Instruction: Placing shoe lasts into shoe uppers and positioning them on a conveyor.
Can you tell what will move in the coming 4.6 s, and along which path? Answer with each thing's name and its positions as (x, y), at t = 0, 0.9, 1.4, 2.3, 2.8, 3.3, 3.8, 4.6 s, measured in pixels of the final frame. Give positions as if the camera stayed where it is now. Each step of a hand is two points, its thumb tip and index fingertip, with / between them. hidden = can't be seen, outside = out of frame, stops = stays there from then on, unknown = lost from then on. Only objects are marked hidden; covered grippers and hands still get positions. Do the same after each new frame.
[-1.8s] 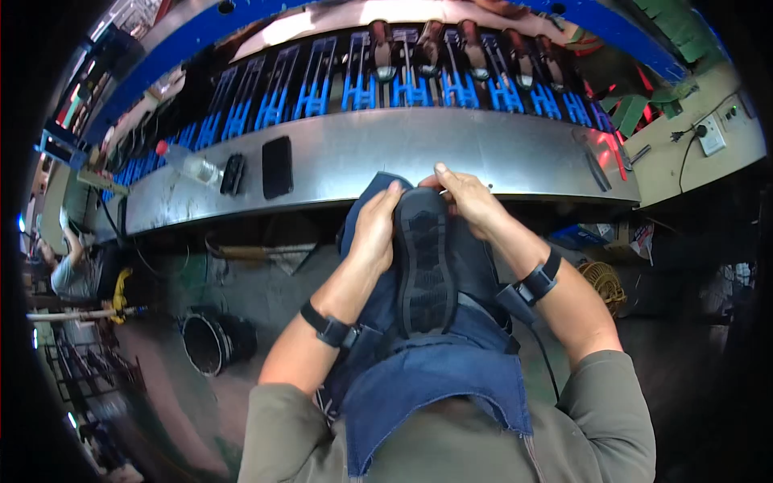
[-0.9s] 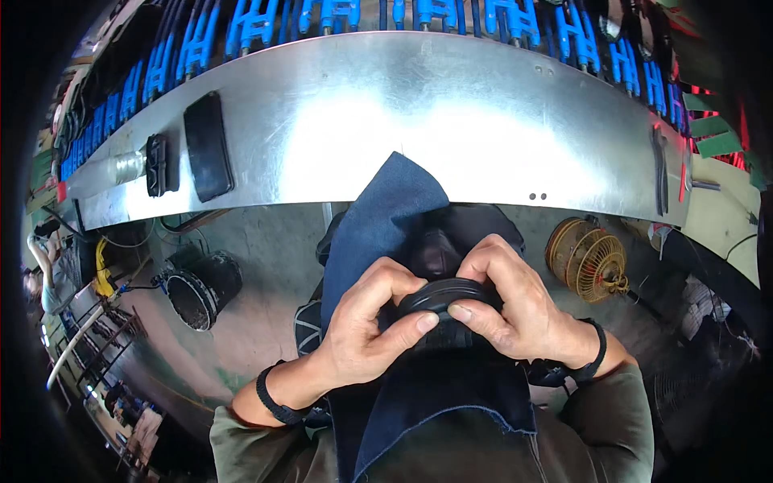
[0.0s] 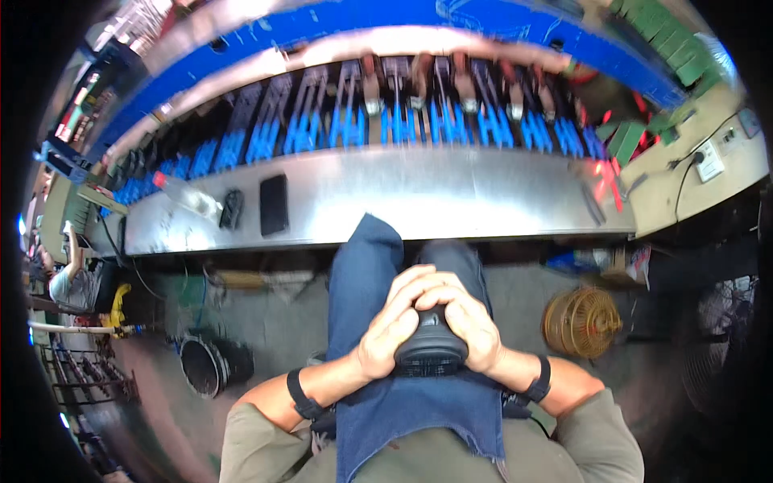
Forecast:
black shoe with sole on green last: (430, 338) (349, 365) (412, 242) (290, 103) hidden hidden hidden hidden
black shoe upper on green last: (371, 85) (371, 85) (371, 85) (466, 163) (527, 168) stops
black rubber sole: hidden (642, 30) (642, 30) (642, 30) (642, 30) (642, 30) (637, 29) (591, 7)
left hand: (414, 320)/(436, 276) (255, 256)/(333, 228) (449, 288)/(429, 239) (352, 156)/(347, 124) (673, 125)/(682, 100) (653, 54)/(644, 40) (643, 45)/(649, 33) outside
right hand: (448, 312)/(422, 306) (481, 423)/(510, 335) (490, 195)/(474, 209) (508, 182)/(498, 180) (530, 205)/(548, 185) (534, 204)/(551, 184) stops

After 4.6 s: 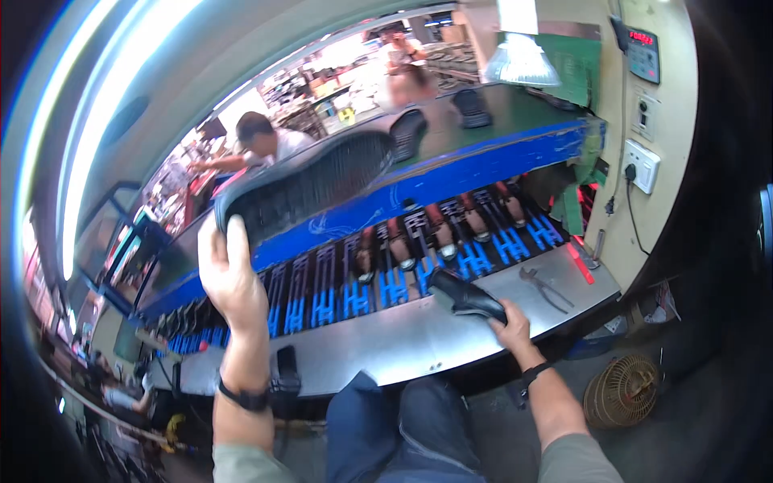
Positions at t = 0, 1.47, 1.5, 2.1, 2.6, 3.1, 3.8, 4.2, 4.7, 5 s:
black shoe upper on green last: (466, 297) (301, 449) (289, 452) (307, 465) (313, 467) (306, 457) (338, 449) (323, 442) (260, 442) (264, 449)
black rubber sole: (306, 184) (347, 446) (347, 445) (358, 458) (361, 463) (372, 462) (409, 426) (410, 415) (356, 416) (379, 430)
left hand: (240, 223)/(227, 203) (251, 410)/(285, 406) (252, 412)/(292, 408) (279, 441)/(322, 430) (279, 447)/(325, 435) (330, 477)/(313, 431) (366, 460)/(345, 408) (351, 447)/(332, 402) (271, 427)/(300, 408) (294, 445)/(308, 402)
right hand: (492, 321)/(502, 300) (369, 440)/(363, 441) (353, 446)/(352, 444) (366, 465)/(359, 456) (367, 468)/(361, 458) (376, 460)/(365, 456) (418, 425)/(380, 422) (415, 417)/(376, 417) (338, 462)/(339, 442) (306, 452)/(301, 404)

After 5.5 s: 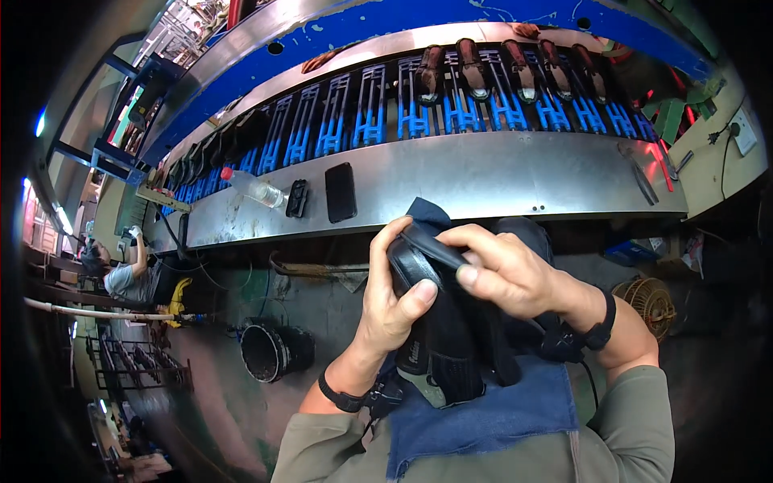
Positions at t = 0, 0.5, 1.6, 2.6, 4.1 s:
black shoe upper on green last: (435, 326) (433, 327) (468, 268) (468, 218) (482, 252)
black rubber sole: (477, 302) (452, 290) (468, 261) (467, 216) (488, 210)
left hand: (434, 285)/(402, 217) (425, 264)/(409, 227) (467, 224)/(469, 232) (467, 238)/(460, 226) (493, 264)/(475, 213)
right hand: (460, 278)/(444, 252) (460, 325)/(460, 263) (480, 218)/(480, 224) (475, 242)/(481, 217) (491, 251)/(494, 200)

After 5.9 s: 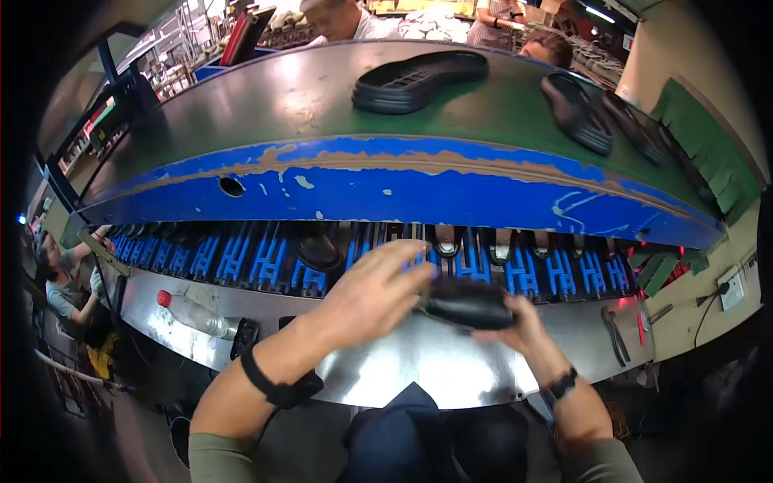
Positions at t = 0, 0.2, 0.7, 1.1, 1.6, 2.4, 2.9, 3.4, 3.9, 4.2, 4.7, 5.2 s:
black shoe upper on green last: (465, 303) (513, 382) hidden outside outside outside outside outside outside outside outside outside
black rubber sole: (417, 81) (419, 66) (418, 460) (414, 457) outside outside outside outside outside outside outside outside
left hand: (412, 295)/(423, 265) (360, 105)/(364, 75) outside (394, 415)/(374, 402) outside/(419, 482) outside outside outside outside outside outside outside
right hand: (505, 303)/(484, 284) (528, 393)/(530, 372) outside/(568, 458) outside/(525, 477) (544, 457)/(494, 473) outside outside outside outside outside/(506, 481) outside (518, 481)/(470, 482)

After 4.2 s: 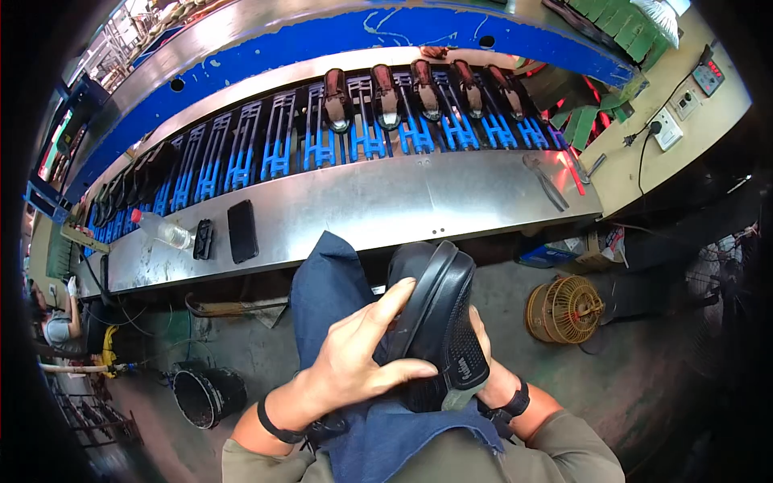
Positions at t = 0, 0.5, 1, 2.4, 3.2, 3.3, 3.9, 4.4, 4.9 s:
black shoe upper on green last: (449, 332) (433, 344) (410, 327) (298, 347) (333, 341) (344, 335) (371, 316) (370, 287) (371, 254)
black rubber sole: (419, 302) (408, 317) (368, 304) (310, 305) (345, 300) (360, 302) (370, 309) (376, 326) (373, 268)
left hand: (429, 367)/(410, 282) (386, 360)/(397, 293) (387, 354)/(354, 263) (251, 317)/(291, 285) (293, 295)/(344, 284) (312, 280)/(347, 276) (339, 236)/(361, 242) (370, 376)/(373, 370) (367, 276)/(362, 265)
right hand: (472, 299)/(421, 294) (452, 319)/(414, 303) (433, 292)/(384, 298) (364, 362)/(364, 343) (381, 365)/(359, 319) (403, 375)/(374, 339) (382, 233)/(369, 247) (402, 370)/(403, 358) (379, 278)/(390, 258)

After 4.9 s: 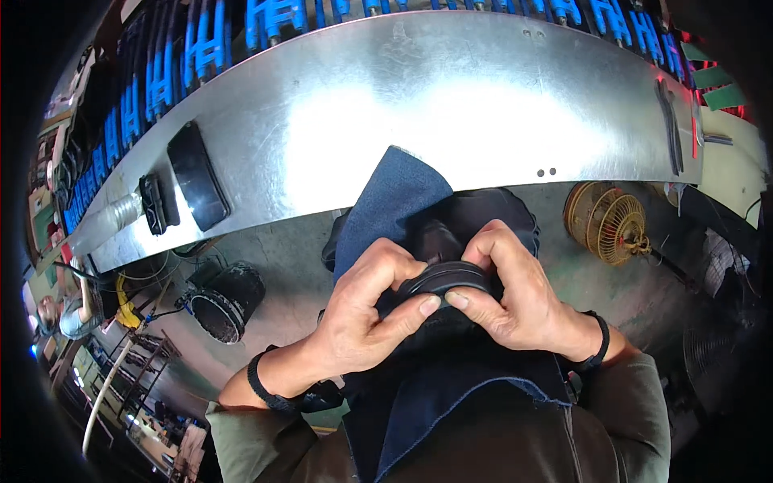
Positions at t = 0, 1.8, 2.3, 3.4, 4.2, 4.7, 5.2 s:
black shoe upper on green last: (437, 248) (511, 299) (190, 59) hidden hidden hidden hidden
black shoe upper on green last: hidden hidden outside hidden (539, 480) outside outside
black rubber sole: (442, 285) (517, 319) (199, 68) hidden hidden hidden hidden
black rubber sole: hidden hidden hidden hidden (384, 461) (376, 459) outside
left hand: (433, 305)/(423, 281) (485, 331)/(472, 270) (179, 34)/(139, 35) outside (305, 461)/(329, 364) (270, 426)/(342, 404) outside/(437, 428)
right hand: (451, 302)/(473, 263) (603, 259)/(555, 232) outside (658, 373)/(727, 345) (577, 319)/(513, 315) (539, 364)/(460, 340) (506, 457)/(449, 389)

